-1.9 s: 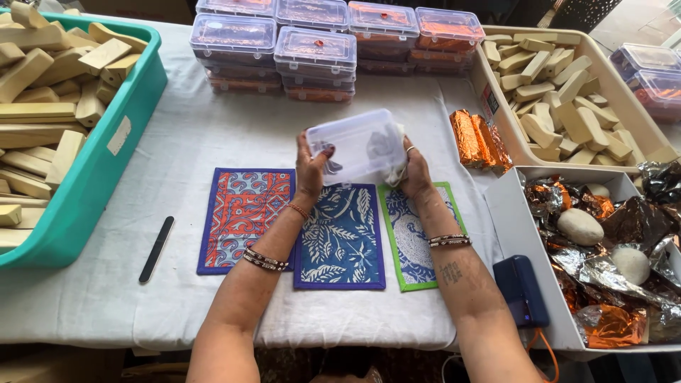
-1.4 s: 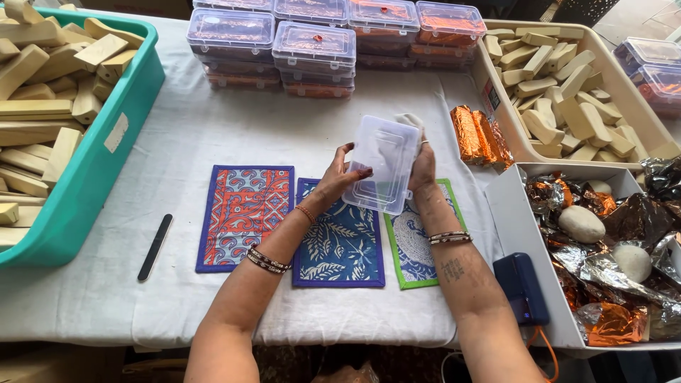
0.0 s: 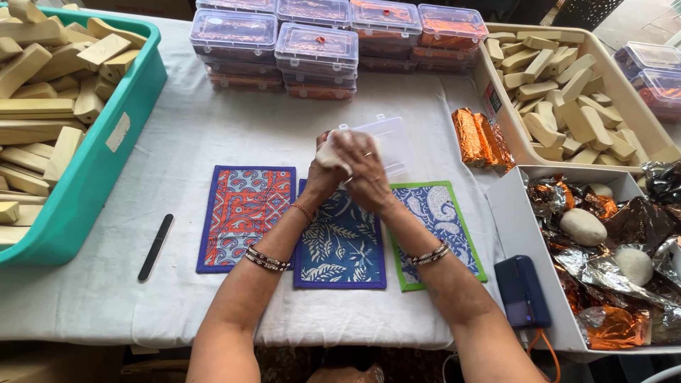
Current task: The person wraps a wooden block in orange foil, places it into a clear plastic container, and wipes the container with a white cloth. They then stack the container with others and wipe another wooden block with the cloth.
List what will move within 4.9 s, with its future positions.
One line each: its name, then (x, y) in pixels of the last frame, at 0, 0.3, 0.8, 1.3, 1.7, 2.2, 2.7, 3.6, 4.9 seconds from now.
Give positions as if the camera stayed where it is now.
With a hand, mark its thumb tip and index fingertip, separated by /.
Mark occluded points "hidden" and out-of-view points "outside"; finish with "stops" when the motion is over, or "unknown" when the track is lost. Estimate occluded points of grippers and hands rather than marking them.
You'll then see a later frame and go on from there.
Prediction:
clear plastic container with hinged lid: (378, 151) (363, 154) (368, 165) (349, 142) (371, 167) (355, 139) (356, 130) (367, 154) (369, 146)
white cloth: (332, 153) (387, 125) (405, 122) (396, 141) (407, 126) (398, 144) (395, 128) (419, 121) (325, 155)
left hand: (351, 159)/(332, 132) (357, 160)/(336, 131) (344, 158)/(338, 135) (324, 142)/(310, 125) (346, 157)/(342, 138) (329, 141)/(315, 129) (354, 156)/(334, 126) (346, 148)/(326, 121) (339, 147)/(329, 124)
right hand: (340, 173)/(328, 146) (387, 136)/(392, 117) (418, 129)/(396, 125) (404, 134)/(386, 133) (419, 132)/(398, 126) (396, 137)/(388, 134) (381, 138)/(374, 133) (406, 132)/(411, 124) (336, 170)/(327, 144)

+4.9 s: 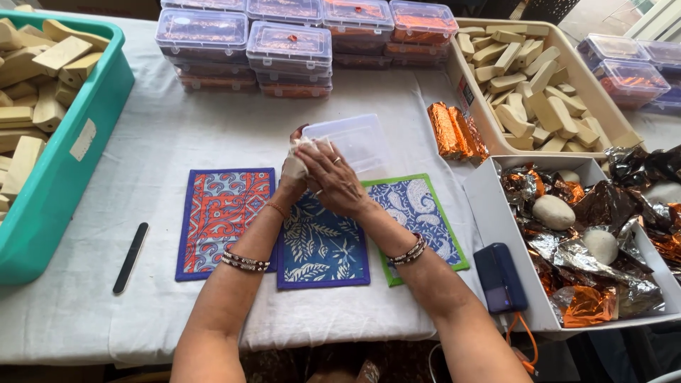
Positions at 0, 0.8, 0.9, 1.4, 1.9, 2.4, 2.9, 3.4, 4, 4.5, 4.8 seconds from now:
clear plastic container with hinged lid: (346, 148) (329, 124) (321, 118) (352, 152) (341, 150) (320, 124) (327, 133) (364, 114) (363, 124) (359, 116) (363, 117)
white cloth: (301, 159) (383, 122) (368, 119) (307, 157) (373, 121) (383, 122) (332, 171) (332, 171) (316, 159) (281, 120) (249, 145)
left hand: (315, 150)/(305, 127) (320, 147)/(290, 116) (316, 144)/(283, 115) (324, 157)/(312, 133) (327, 154)/(306, 129) (286, 139)/(282, 124) (282, 136)/(285, 122) (308, 145)/(291, 123) (299, 140)/(292, 137) (292, 137)/(280, 128) (292, 137)/(265, 117)
right hand: (313, 173)/(302, 148) (385, 130)/(389, 125) (375, 132)/(380, 119) (322, 170)/(323, 143) (374, 136)/(380, 121) (389, 129)/(390, 123) (370, 138)/(355, 132) (401, 130)/(388, 124) (396, 128)/(404, 122) (379, 132)/(398, 114) (405, 130)/(403, 121)

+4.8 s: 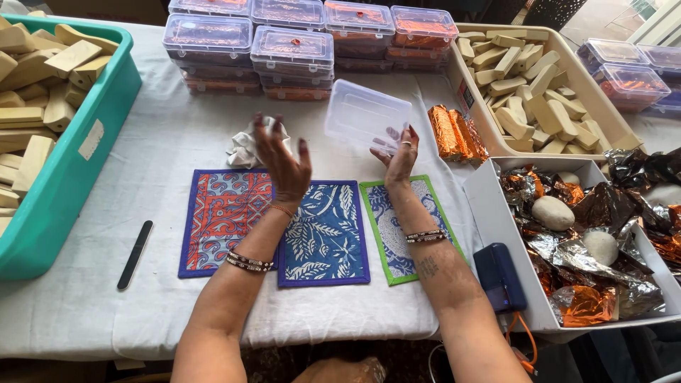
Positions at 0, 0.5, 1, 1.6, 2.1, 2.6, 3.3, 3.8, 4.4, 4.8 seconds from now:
clear plastic container with hinged lid: (367, 117) (344, 133) (322, 134) (335, 144) (348, 150) (331, 144) stops
left hand: (296, 137)/(270, 116) (289, 136)/(284, 122) (297, 140)/(281, 124) (308, 147)/(280, 116) (314, 164)/(309, 128) (311, 158)/(294, 119) (312, 149)/(287, 122) (339, 184)/(341, 169) (344, 164)/(342, 144) (290, 136)/(281, 124)
right hand: (409, 131)/(407, 122) (392, 132)/(381, 122) (369, 136)/(374, 120) (365, 138)/(381, 123) (401, 126)/(391, 130) (418, 129)/(417, 121) (384, 133)/(380, 133) (304, 184)/(300, 173) (421, 127)/(418, 114) (469, 107)/(430, 91)

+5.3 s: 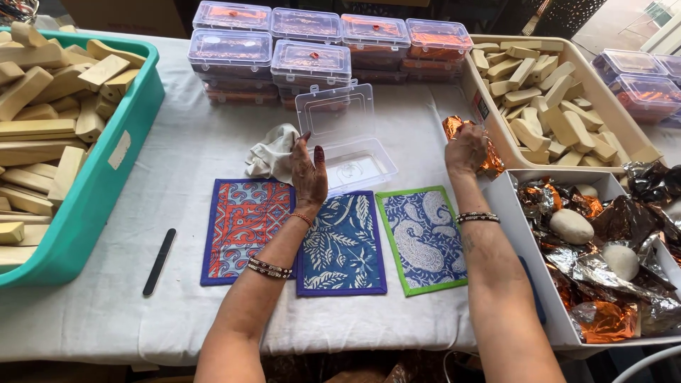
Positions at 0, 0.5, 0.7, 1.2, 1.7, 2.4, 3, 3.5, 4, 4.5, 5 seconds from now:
orange foil-wrapped block: (459, 138) (456, 141) (456, 141) (447, 140) (449, 141) (451, 140) (453, 131) (373, 159) (370, 163) (363, 163) (362, 170)
left hand: (320, 147)/(309, 134) (319, 146)/(312, 137) (320, 146)/(312, 137) (321, 147)/(313, 137) (319, 147)/(313, 138) (321, 148)/(313, 139) (327, 148)/(315, 138) (353, 175)/(326, 132) (362, 183)/(356, 157) (347, 165)/(338, 163) (346, 174)/(342, 174)
right hand: (459, 133)/(461, 132) (446, 146)/(462, 139) (446, 146)/(461, 141) (445, 141)/(454, 136) (452, 145)/(461, 139) (446, 152)/(469, 142) (461, 138)/(469, 134) (395, 152)/(393, 144) (387, 154)/(383, 149) (383, 157)/(383, 150) (382, 161)/(387, 161)

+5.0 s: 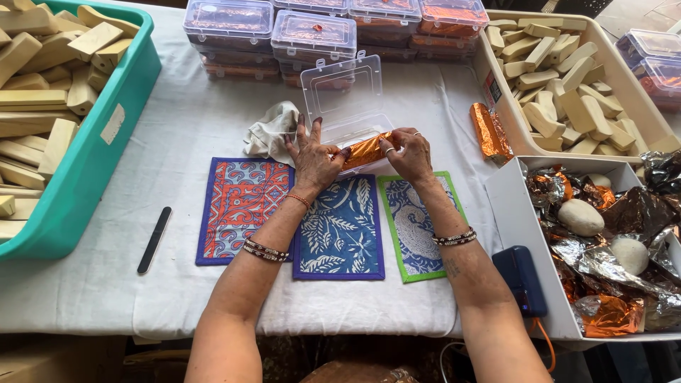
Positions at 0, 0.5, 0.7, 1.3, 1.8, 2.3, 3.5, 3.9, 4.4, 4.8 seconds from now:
orange foil-wrapped block: (491, 133) (491, 133) (491, 133) (484, 129) (464, 126) (456, 122) (432, 108) (370, 140) (361, 142) (356, 132)
left hand: (347, 154)/(342, 154) (350, 150)/(343, 149) (344, 140)/(338, 136) (333, 131)/(324, 120) (335, 133)/(327, 121) (335, 133)/(326, 122) (338, 135)/(324, 120) (356, 153)/(326, 106) (348, 145)/(347, 130) (339, 134)/(336, 123)
right hand: (384, 142)/(389, 142) (388, 142)/(388, 140) (403, 127)/(406, 127) (478, 126)/(495, 122) (459, 142)/(472, 119) (462, 128)/(471, 121) (453, 114)/(446, 113) (395, 131)/(386, 132) (388, 118)/(374, 125) (377, 144)/(377, 116)

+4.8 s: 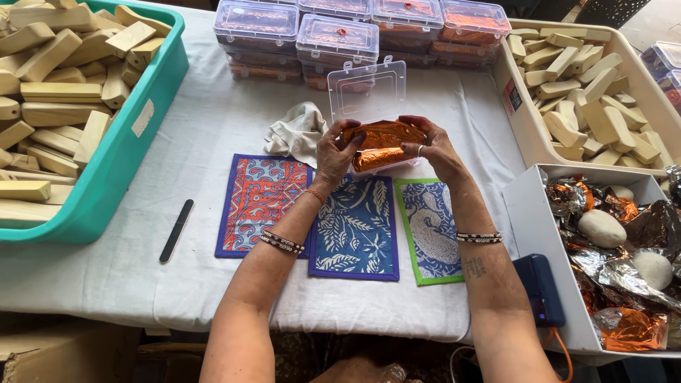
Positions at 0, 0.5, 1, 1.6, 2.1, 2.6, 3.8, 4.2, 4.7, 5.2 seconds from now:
clear plastic container with hinged lid: (376, 134) (376, 134) (376, 134) (376, 134) (378, 137) (373, 142) (374, 141) (374, 141) (376, 140) (377, 151)
left hand: (364, 137)/(361, 126) (371, 144)/(355, 129) (366, 140)/(353, 137) (363, 140)/(350, 138) (359, 140)/(347, 133) (337, 125)/(322, 111) (348, 132)/(342, 140) (326, 122)/(320, 112) (325, 122)/(335, 116) (346, 145)/(340, 122)
right hand: (401, 148)/(402, 120) (403, 140)/(404, 130) (401, 131)/(408, 130) (406, 131)/(411, 133) (417, 131)/(423, 124) (424, 127)/(417, 136) (426, 125)/(408, 139) (434, 124)/(425, 111) (453, 125)/(419, 119) (417, 132)/(410, 130)

